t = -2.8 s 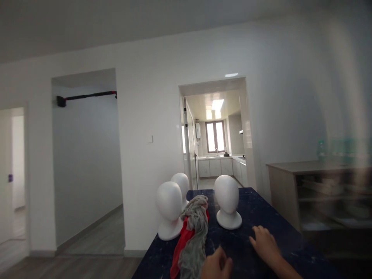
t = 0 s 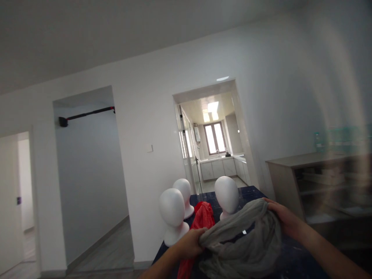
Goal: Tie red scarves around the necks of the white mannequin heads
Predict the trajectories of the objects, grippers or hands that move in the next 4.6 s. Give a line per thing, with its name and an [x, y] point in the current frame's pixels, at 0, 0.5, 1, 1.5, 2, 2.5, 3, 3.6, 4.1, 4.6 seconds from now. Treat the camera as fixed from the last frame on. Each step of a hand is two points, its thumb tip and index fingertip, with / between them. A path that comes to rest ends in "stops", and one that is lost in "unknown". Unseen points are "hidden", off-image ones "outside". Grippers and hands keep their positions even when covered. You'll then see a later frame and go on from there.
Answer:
gray scarf: [244, 236] [251, 228] [244, 243] [256, 200] [224, 205] [213, 158] [215, 185] [214, 180] [233, 161] [216, 203]
left hand: [202, 250]/[209, 244] [198, 202]/[203, 195] [219, 183]/[234, 180] [181, 167]/[185, 167] [196, 159]/[195, 161] [200, 164]/[202, 162] [221, 159]/[219, 162] [183, 124]/[184, 124] [184, 120]/[186, 123] [209, 154]/[210, 155]
right hand: [263, 206]/[258, 204] [284, 225]/[283, 222] [219, 233]/[217, 220] [256, 193]/[255, 193] [251, 215]/[242, 202] [227, 162]/[230, 163] [218, 151]/[221, 153] [222, 196]/[225, 193] unknown

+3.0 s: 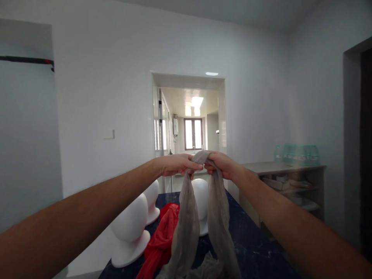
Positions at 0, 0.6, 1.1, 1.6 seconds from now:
gray scarf: [192, 201] [191, 192] [216, 168] [190, 222]
left hand: [204, 167]/[200, 169] [160, 113]/[161, 113] [163, 109]/[165, 112] [189, 158]/[189, 158]
right hand: [200, 156]/[203, 158] [197, 210]/[200, 205] unknown

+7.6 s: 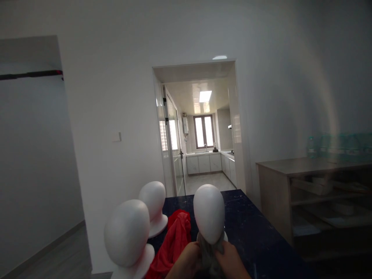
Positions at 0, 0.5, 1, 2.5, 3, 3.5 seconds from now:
gray scarf: [210, 256] [209, 255] [209, 259] [206, 258] [204, 255] [195, 254]

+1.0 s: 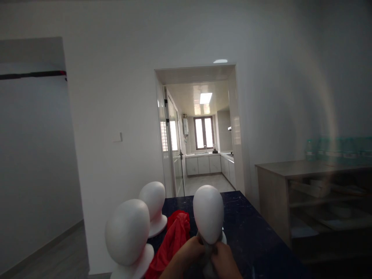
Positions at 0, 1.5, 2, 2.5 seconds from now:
gray scarf: [208, 260] [204, 258] [203, 255] [194, 255]
left hand: [211, 254]/[210, 252] [207, 252]/[209, 245] [198, 243]/[201, 243] [176, 243]/[179, 241]
right hand: [211, 252]/[206, 247] [215, 247]/[211, 243] [214, 245]/[217, 247] [215, 250]/[213, 248]

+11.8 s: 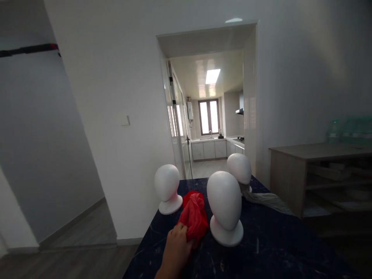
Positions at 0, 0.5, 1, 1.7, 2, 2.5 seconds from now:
red scarf: [194, 218] [182, 221] [183, 196] [186, 134] [196, 161] [206, 203]
left hand: [191, 240]/[191, 236] [176, 204]/[176, 208] [192, 150]/[188, 157] [181, 144]/[179, 144] [177, 157]/[176, 156] [235, 171]/[249, 170]

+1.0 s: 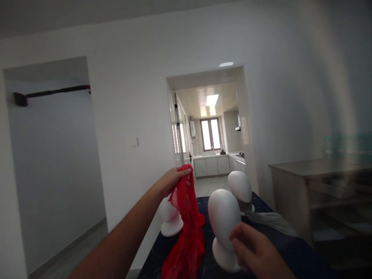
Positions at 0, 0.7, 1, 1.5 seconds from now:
red scarf: [186, 213] [189, 158] [196, 181] [204, 218]
left hand: [193, 171]/[190, 177] [185, 167]/[183, 167] [182, 178]/[180, 177] [227, 189]/[238, 188]

